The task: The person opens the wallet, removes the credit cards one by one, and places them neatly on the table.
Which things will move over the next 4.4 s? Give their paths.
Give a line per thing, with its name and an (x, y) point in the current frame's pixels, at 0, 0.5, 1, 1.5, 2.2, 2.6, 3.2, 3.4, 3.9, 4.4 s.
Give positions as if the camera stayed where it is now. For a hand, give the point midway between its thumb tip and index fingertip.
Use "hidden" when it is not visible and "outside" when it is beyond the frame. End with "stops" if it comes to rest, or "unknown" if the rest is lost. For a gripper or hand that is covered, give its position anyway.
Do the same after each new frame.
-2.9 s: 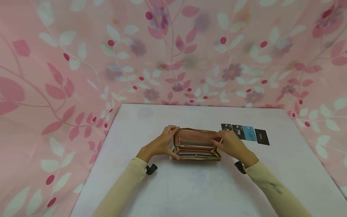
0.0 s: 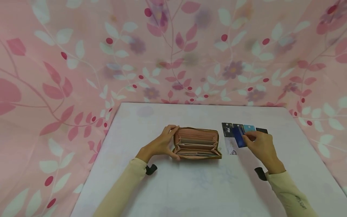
dark blue card: (240, 137) (247, 147) stops
right hand: (244, 136) (252, 147) (249, 150) (240, 143) (204, 154) (205, 153) (204, 152) (203, 152) (204, 152) (205, 148)

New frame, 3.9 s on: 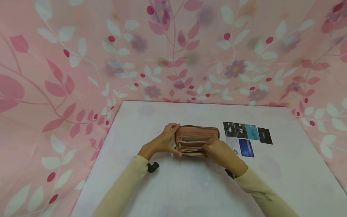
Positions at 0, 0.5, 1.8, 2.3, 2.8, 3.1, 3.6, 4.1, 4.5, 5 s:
plain black card: (197, 151) (199, 149) (263, 152) (260, 151) stops
right hand: (205, 151) (206, 147) (268, 148) (264, 148) (264, 150) (262, 149) (221, 140) (203, 151) (205, 153) (206, 151)

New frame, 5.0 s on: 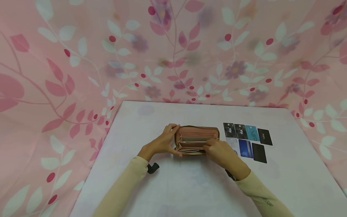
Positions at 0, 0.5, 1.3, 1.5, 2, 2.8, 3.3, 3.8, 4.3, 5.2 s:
plain black card: (196, 151) (203, 153) (202, 147) (202, 147) (207, 145) (273, 153) (274, 156) stops
right hand: (206, 151) (210, 157) (210, 148) (207, 144) (213, 146) (280, 152) (282, 156) (278, 156) (270, 151) (201, 154)

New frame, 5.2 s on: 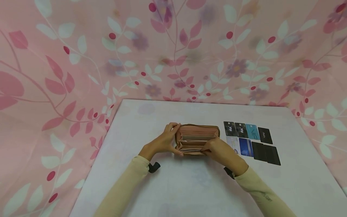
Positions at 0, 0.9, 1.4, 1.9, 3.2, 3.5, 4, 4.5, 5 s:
plain black card: hidden hidden (201, 150) (221, 136) (287, 146) (285, 146) (283, 145) (286, 147) (286, 147)
right hand: (202, 153) (203, 150) (207, 150) (227, 136) (294, 146) (292, 145) (281, 142) (213, 136) (191, 153)

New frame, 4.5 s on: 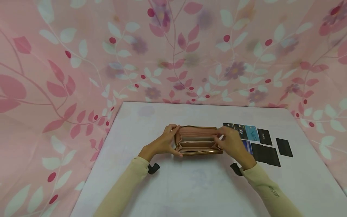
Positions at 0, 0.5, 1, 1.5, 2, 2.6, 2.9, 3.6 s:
black VIP card: hidden hidden (186, 145) (190, 143) (222, 118) (220, 133) stops
right hand: (212, 137) (190, 154) (190, 153) (199, 144) (228, 121) (224, 136) (225, 137) (223, 138)

